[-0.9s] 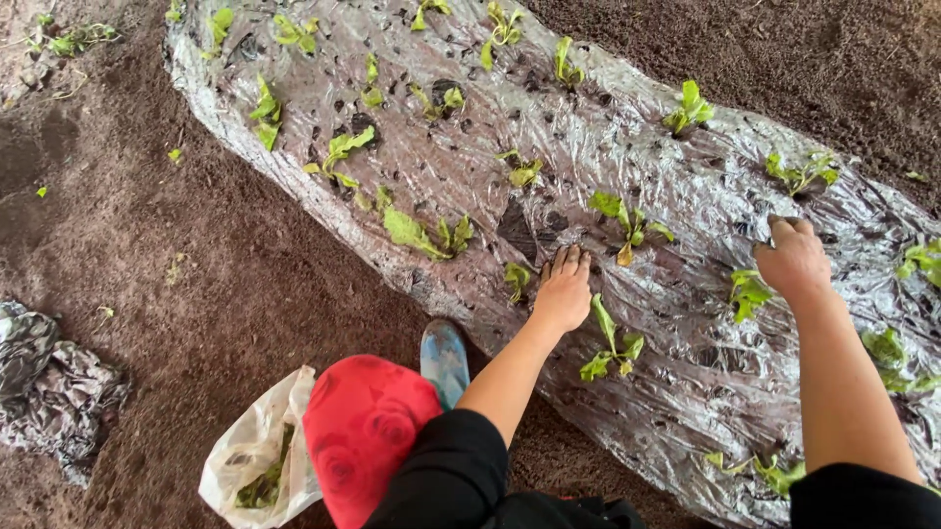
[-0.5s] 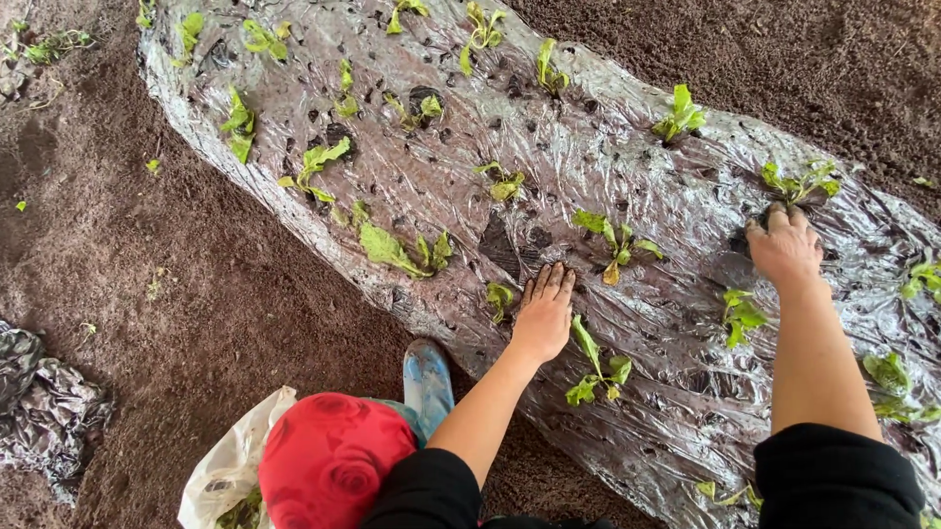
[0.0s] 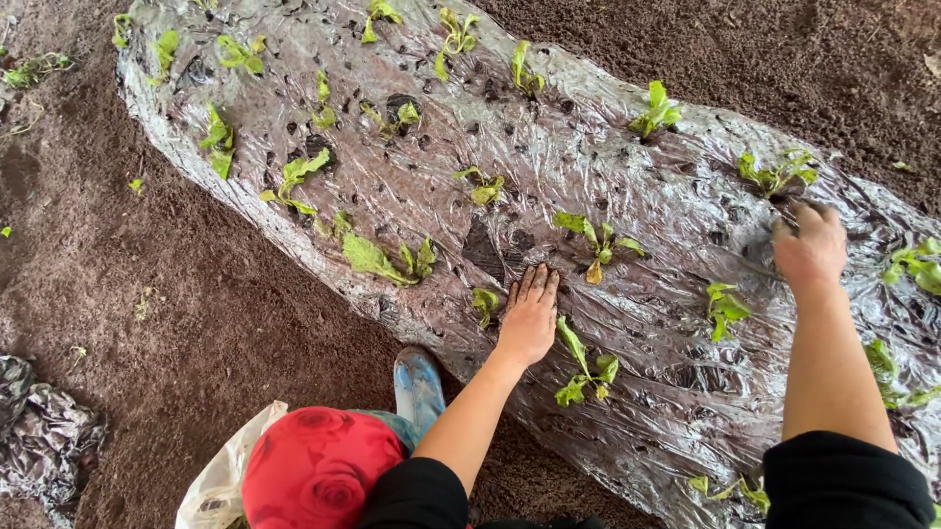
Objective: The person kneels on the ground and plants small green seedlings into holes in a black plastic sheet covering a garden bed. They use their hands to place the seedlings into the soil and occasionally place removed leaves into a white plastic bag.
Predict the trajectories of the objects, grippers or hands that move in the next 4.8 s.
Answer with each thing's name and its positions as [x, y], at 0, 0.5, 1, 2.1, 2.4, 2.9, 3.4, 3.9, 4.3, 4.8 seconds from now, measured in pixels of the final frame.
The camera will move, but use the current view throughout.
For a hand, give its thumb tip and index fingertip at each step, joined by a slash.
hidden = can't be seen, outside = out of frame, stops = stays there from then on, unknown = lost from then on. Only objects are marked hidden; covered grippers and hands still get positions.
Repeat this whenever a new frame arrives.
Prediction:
left hand: [555, 313]/[556, 274] [556, 314]/[556, 274] [559, 311]/[559, 272] [558, 310]/[559, 271] [558, 309]/[559, 271] [554, 310]/[556, 272] [549, 310]/[551, 274] [533, 275]/[538, 256] [380, 231]/[384, 208] [349, 270]/[389, 229]
right hand: [771, 223]/[785, 205] [791, 218]/[820, 190] [829, 224]/[852, 205] [858, 278]/[865, 265] outside outside [838, 378]/[865, 367] [671, 418]/[691, 392] [650, 431]/[679, 390] [654, 434]/[688, 393]

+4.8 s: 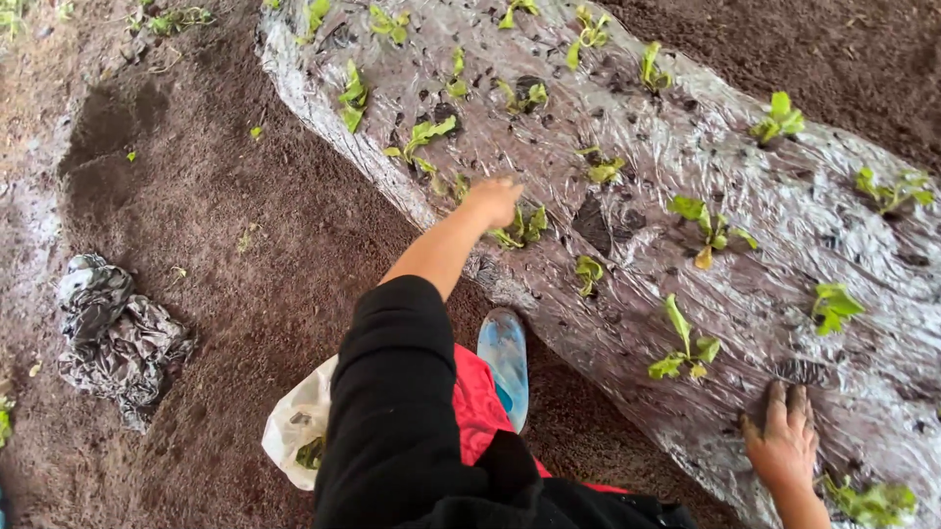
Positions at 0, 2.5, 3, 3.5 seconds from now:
left hand: [490, 212]/[526, 184] [595, 421]/[608, 402] [623, 465]/[620, 464] [657, 461]/[650, 460]
right hand: [743, 417]/[781, 383] [879, 491]/[868, 444] unknown

